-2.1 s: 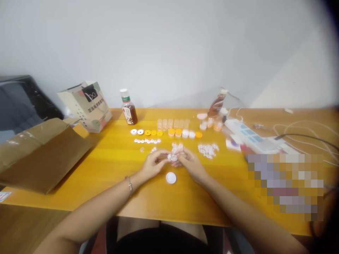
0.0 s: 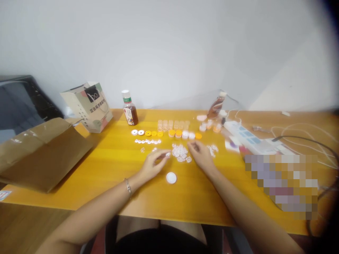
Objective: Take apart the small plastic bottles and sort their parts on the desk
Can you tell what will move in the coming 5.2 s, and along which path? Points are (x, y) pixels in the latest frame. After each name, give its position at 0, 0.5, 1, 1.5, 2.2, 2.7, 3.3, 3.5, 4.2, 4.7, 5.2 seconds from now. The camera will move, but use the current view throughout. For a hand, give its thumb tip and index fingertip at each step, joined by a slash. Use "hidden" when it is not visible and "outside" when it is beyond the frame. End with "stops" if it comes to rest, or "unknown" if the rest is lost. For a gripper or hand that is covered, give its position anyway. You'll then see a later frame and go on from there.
small white plastic core: (168, 155) (171, 159) (172, 160) (171, 160) (172, 162) (171, 161) (171, 160) (172, 160) hidden hidden hidden
thin white plastic ring: hidden hidden (174, 160) (175, 160) (175, 161) (186, 149) (185, 150) (184, 149) hidden hidden hidden
left hand: (168, 158)/(171, 152) (172, 160)/(171, 157) (172, 159)/(172, 165) (172, 159)/(172, 165) (174, 161)/(173, 167) (172, 160)/(171, 166) (171, 159)/(171, 166) (171, 159)/(171, 166) (172, 162)/(173, 165) (170, 188)/(174, 170) (170, 184)/(171, 175)
right hand: (187, 144)/(188, 149) (174, 159)/(172, 160) (175, 157)/(176, 162) (176, 155)/(175, 160) (174, 157)/(177, 161) (187, 148)/(187, 151) (185, 151)/(186, 153) (185, 149)/(187, 153) (189, 148)/(188, 147) (225, 155)/(223, 151) (216, 141)/(224, 144)

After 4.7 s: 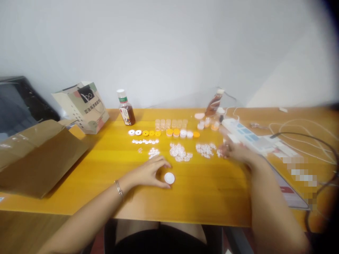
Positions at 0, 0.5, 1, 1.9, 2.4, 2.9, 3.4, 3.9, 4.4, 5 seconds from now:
round white bottle base: (169, 179) (170, 178) (171, 175) (191, 134) stops
small white plastic clip: hidden hidden hidden (169, 176) (169, 175) (169, 176) (169, 175) (168, 175) (150, 150) (150, 151)
left hand: (168, 189)/(172, 170) (168, 185)/(169, 175) (166, 182)/(168, 173) (166, 182)/(170, 173) (167, 182)/(170, 173) (167, 181)/(170, 173) (170, 176)/(172, 177) (169, 176)/(168, 176) (152, 151)/(151, 152) (151, 152)/(153, 153)
right hand: (223, 153)/(222, 149) (214, 139)/(222, 142) (171, 181)/(173, 176) (192, 135)/(193, 135) (188, 135)/(190, 133) (173, 180)/(172, 173) stops

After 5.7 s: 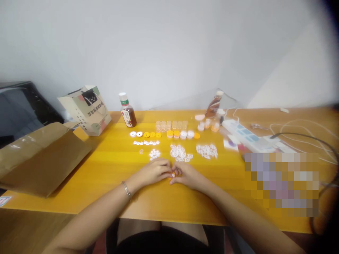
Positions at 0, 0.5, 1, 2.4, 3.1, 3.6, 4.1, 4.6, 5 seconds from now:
left hand: (173, 176)/(173, 175) (173, 177)/(172, 174) (174, 174)/(173, 174) (169, 174)/(169, 172) (168, 174)/(169, 174) (168, 174)/(170, 173) (170, 173)/(171, 173) (164, 165)/(163, 166) (142, 152)/(143, 154)

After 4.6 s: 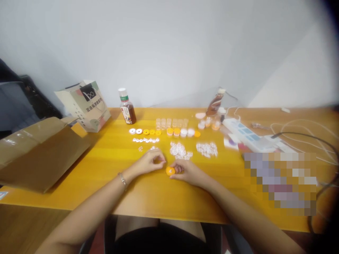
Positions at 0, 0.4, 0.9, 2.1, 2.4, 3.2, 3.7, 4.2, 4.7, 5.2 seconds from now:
orange plastic disc: (171, 171) (171, 171) (170, 171) (151, 132) stops
small white plastic wheel: hidden hidden hidden (171, 172) (171, 172) (171, 172) (170, 174) (165, 166) (130, 139) (131, 139)
small bottle with white base: hidden hidden hidden (204, 124) (204, 124) (204, 124) (204, 124) (203, 124) (171, 169) (169, 169)
clear plastic cap: hidden hidden hidden hidden hidden hidden hidden (204, 121) (172, 167) (170, 167)
left hand: (163, 163)/(162, 163) (141, 149)/(142, 151) (142, 149)/(142, 151) (152, 132)/(153, 134) (151, 133)/(152, 135) (160, 144)/(162, 142) (170, 173)/(174, 174) (164, 165)/(165, 167) (130, 139)/(130, 140) (130, 135)/(131, 133)
right hand: (171, 177)/(171, 171) (172, 177)/(172, 171) (172, 176)/(172, 171) (178, 158)/(175, 155) (178, 158)/(175, 156) (189, 147)/(186, 147) unknown

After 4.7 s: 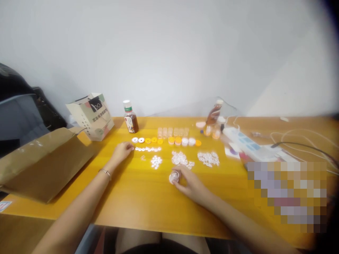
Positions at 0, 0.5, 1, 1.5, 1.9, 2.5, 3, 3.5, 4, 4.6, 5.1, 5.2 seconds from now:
clear plastic cap: (174, 176) (172, 177) (172, 176) (171, 179) (170, 180) (172, 180) (171, 180) (171, 181) (171, 180) (171, 179) (183, 130) (182, 130)
left hand: (132, 148)/(133, 149) (133, 144)/(134, 142) (171, 184)/(169, 178) (170, 188)/(165, 181) (170, 189)/(167, 183) (170, 189)/(167, 183) (170, 190)/(167, 183) (171, 189)/(166, 182) (170, 189)/(167, 183) (169, 189)/(166, 182) (172, 190)/(168, 182) (172, 190)/(169, 182)
right hand: (175, 180)/(173, 172) (172, 182)/(171, 175) (171, 181)/(172, 177) (169, 183)/(172, 182) (171, 185)/(169, 179) (171, 183)/(168, 173) (171, 186)/(167, 176) (172, 187)/(167, 181) (170, 184)/(168, 175) (170, 184)/(169, 180) (183, 130)/(186, 126) (181, 130)/(182, 126)

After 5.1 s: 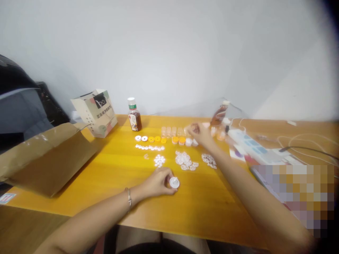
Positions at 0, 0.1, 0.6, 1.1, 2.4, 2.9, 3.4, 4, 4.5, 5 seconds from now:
white plastic core with rings: (174, 181) (174, 182) (174, 182) (174, 182) (183, 170) (180, 162) (177, 167) (177, 168) stops
left hand: (175, 190)/(172, 182) (175, 190)/(172, 182) (175, 190)/(172, 182) (175, 189)/(172, 181) (178, 192)/(179, 184) (173, 170)/(176, 157) (178, 172)/(178, 164) (174, 171)/(178, 165) stops
right hand: (188, 130)/(191, 127) (186, 130)/(186, 126) (180, 134)/(181, 132) (178, 144)/(178, 145) (180, 173)/(183, 174) (178, 165)/(179, 166) (179, 169)/(178, 167) (178, 168)/(174, 166) (177, 169)/(176, 170) (180, 167)/(179, 169)

